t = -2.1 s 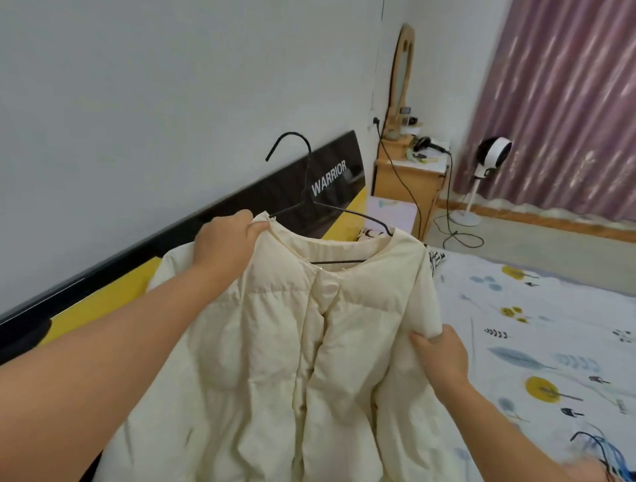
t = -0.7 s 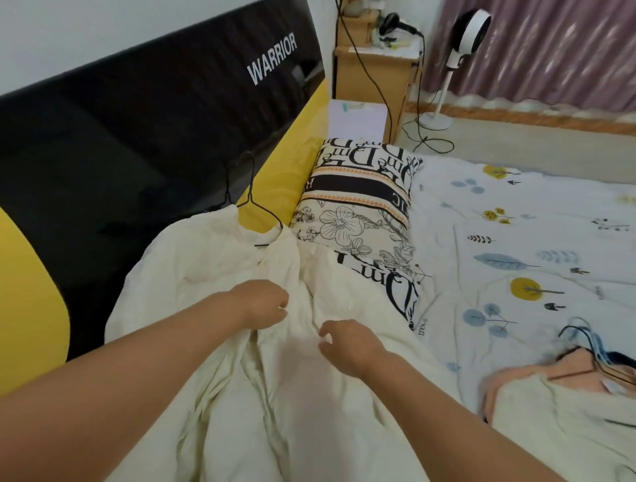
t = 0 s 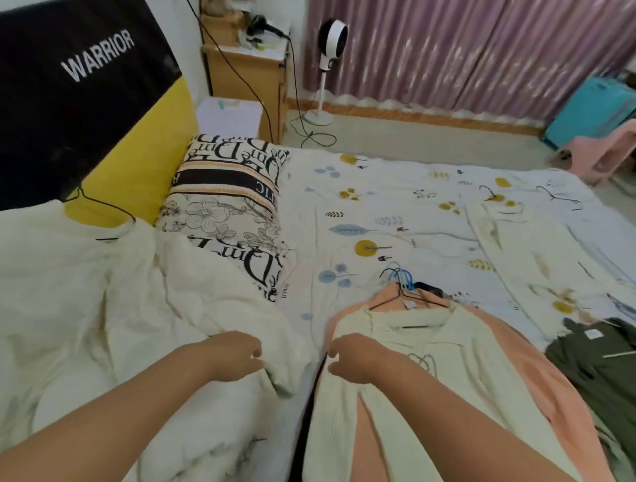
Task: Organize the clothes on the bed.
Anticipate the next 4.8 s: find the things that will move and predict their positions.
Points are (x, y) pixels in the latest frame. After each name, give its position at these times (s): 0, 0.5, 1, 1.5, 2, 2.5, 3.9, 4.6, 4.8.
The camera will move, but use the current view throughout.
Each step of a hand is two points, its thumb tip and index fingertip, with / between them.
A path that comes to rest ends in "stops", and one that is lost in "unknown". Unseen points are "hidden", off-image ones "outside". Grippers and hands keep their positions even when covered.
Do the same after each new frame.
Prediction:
cream lace-up top on hanger: (427, 383) (427, 383) (400, 397) (407, 393) (444, 387) (560, 461) outside outside outside
left hand: (266, 355)/(263, 348) (377, 343)/(372, 327) (373, 321)/(361, 301) (383, 313)/(379, 316) (424, 309)/(424, 317) (576, 326)/(578, 363) outside outside outside
right hand: (330, 360)/(334, 353) (465, 351)/(458, 340) (452, 319)/(457, 303) (464, 315)/(470, 311) (536, 314)/(544, 310) outside outside outside outside

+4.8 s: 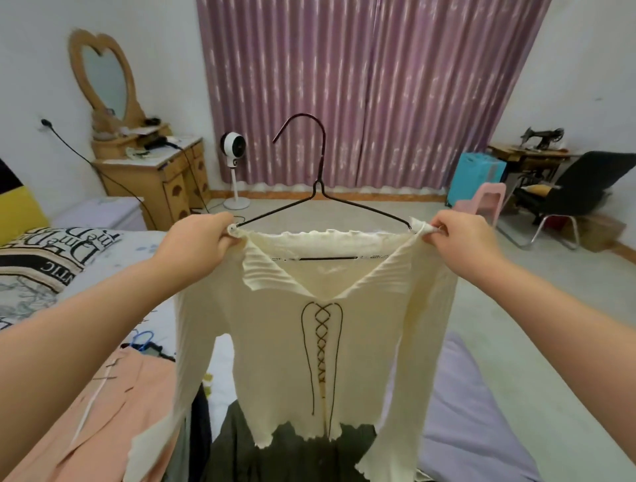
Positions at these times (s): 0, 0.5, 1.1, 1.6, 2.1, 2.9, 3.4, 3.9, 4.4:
cream lace-up top on hanger: (321, 343) (311, 289) (305, 300) (305, 304) (305, 315) stops
left hand: (235, 228)/(225, 233) (253, 209)/(247, 213) (261, 270)/(260, 267) (283, 263)/(271, 250) (303, 326)/(295, 314) (304, 356)/(302, 357) (277, 456)/(273, 441) outside outside
right hand: (424, 230)/(427, 235) (377, 212)/(378, 216) (348, 254)/(349, 257) (325, 265)/(333, 250) (307, 330)/(313, 318) (343, 360)/(343, 365) (350, 458)/(350, 447) outside outside

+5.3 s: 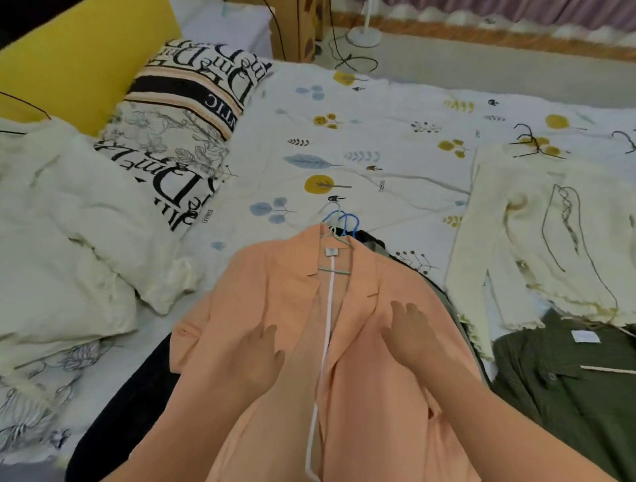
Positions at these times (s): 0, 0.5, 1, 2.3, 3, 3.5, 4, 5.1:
peach blazer on hanger: (323, 363) (322, 340) (315, 345) hidden hidden hidden outside (263, 105)
left hand: (281, 342)/(271, 315) (287, 333)/(279, 310) (280, 316)/(277, 294) unknown
right hand: (387, 321)/(392, 301) (356, 269)/(372, 245) (343, 296)/(363, 288) unknown

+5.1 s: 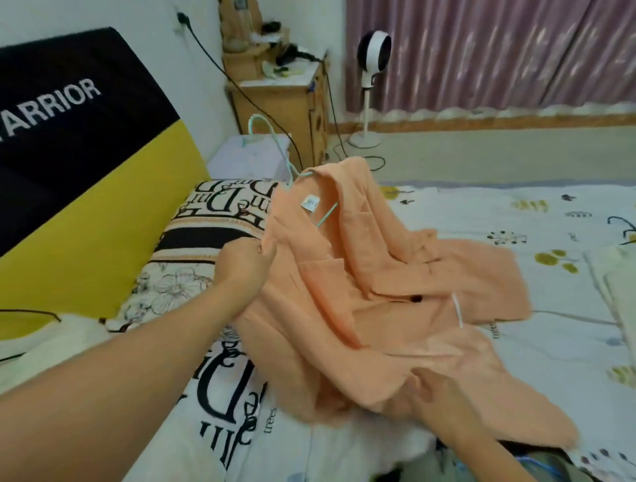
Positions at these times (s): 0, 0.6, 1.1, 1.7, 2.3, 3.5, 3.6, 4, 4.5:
peach blazer on hanger: (378, 298) (353, 332) (352, 341) stops
left hand: (270, 233)/(257, 266) (230, 319)/(209, 320) (270, 353)/(267, 335) outside outside unknown
right hand: (406, 382)/(407, 368) (353, 397)/(363, 366) (367, 399)/(367, 383) outside outside unknown

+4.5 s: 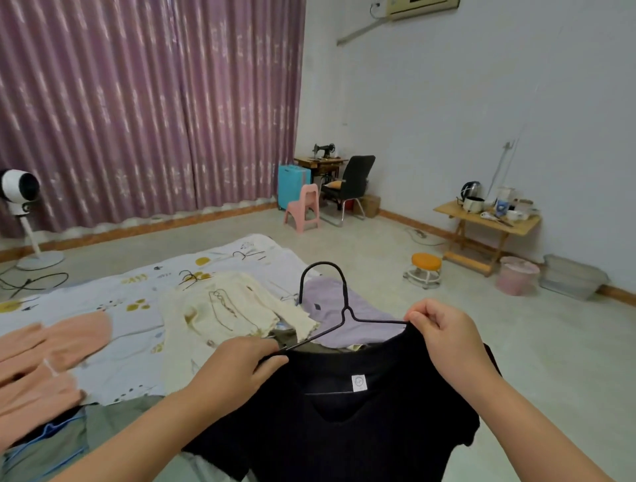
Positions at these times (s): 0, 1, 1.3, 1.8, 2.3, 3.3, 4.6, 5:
black T-shirt on hanger: (353, 422) (474, 259) (450, 244) (427, 225) (415, 215) (329, 202) (274, 270) (274, 270)
left hand: (289, 357)/(272, 367) (424, 227)/(423, 236) (417, 214)/(409, 222) (392, 206)/(392, 209) (379, 189)/(374, 194) (292, 178)/(287, 182) (273, 271)/(261, 273) (271, 263)/(271, 268)
right hand: (409, 311)/(403, 323) (506, 214)/(498, 214) (480, 212)/(477, 214) (444, 204)/(453, 204) (414, 185)/(412, 187) (325, 174)/(326, 177) (273, 272)/(267, 271) (276, 255)/(274, 259)

